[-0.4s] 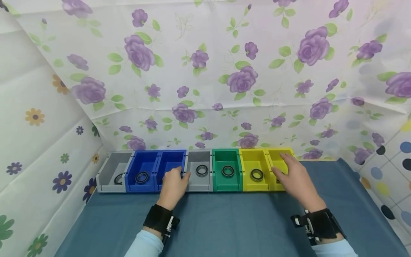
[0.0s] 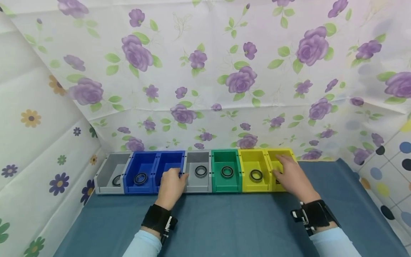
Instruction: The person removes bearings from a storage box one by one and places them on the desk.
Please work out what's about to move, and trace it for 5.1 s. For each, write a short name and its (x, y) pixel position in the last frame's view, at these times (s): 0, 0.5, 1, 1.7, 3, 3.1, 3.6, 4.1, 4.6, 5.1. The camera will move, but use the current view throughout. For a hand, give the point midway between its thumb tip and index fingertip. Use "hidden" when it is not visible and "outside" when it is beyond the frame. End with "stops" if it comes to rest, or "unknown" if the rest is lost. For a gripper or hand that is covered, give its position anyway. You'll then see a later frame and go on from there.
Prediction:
black ring bearing: (280, 177) (280, 177) (280, 174) (281, 175) (287, 184) (287, 187) (285, 196) (283, 198) stops
right hand: (270, 162) (270, 162) (268, 173) (274, 178) (277, 182) (277, 186) (274, 197) (273, 201) (274, 203) (274, 205)

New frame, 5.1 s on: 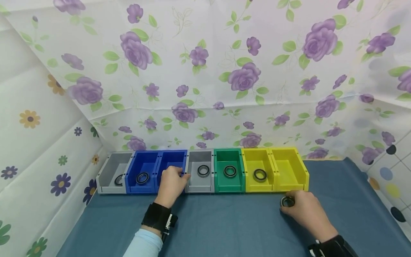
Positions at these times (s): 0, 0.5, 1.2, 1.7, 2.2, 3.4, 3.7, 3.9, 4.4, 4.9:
right hand: (278, 205) (276, 191) (256, 166) (248, 168) (248, 172) (247, 176) (248, 176) (248, 176) (247, 177) (246, 173)

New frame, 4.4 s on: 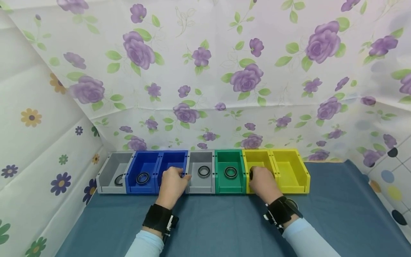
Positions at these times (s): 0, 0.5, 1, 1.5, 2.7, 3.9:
black ring bearing: (254, 174) (255, 175) (260, 172) (265, 176) (267, 204) (266, 205)
right hand: (248, 178) (246, 174) (251, 170) (256, 173) (258, 202) (256, 204)

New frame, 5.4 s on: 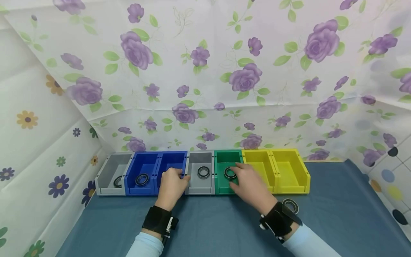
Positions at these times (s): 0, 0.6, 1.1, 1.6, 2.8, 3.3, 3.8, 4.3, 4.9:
black ring bearing: (231, 173) hidden hidden (229, 169) hidden (225, 175) (230, 175) (234, 180) (237, 199)
right hand: (227, 175) (218, 175) (218, 174) (219, 174) (220, 178) (219, 176) (222, 172) (225, 177) (229, 195)

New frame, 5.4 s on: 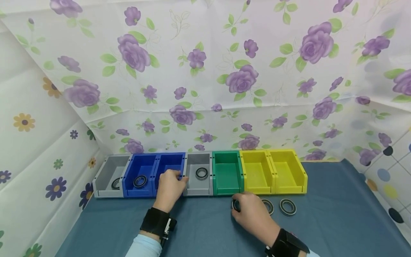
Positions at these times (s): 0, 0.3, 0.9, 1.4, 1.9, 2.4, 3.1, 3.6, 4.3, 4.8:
right hand: (229, 203) (229, 204) (229, 205) (228, 203) (221, 193) (206, 182) (192, 174) (189, 174) (194, 178) (195, 177)

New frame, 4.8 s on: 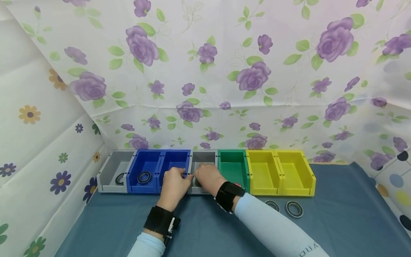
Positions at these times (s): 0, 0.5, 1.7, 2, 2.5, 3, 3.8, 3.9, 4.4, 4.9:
black ring bearing: hidden hidden (200, 170) (209, 164) (219, 177) (216, 190) (215, 205) stops
right hand: (199, 176) (199, 177) (198, 172) (204, 166) (212, 177) (210, 190) (210, 205) (210, 206) (209, 208) (207, 202)

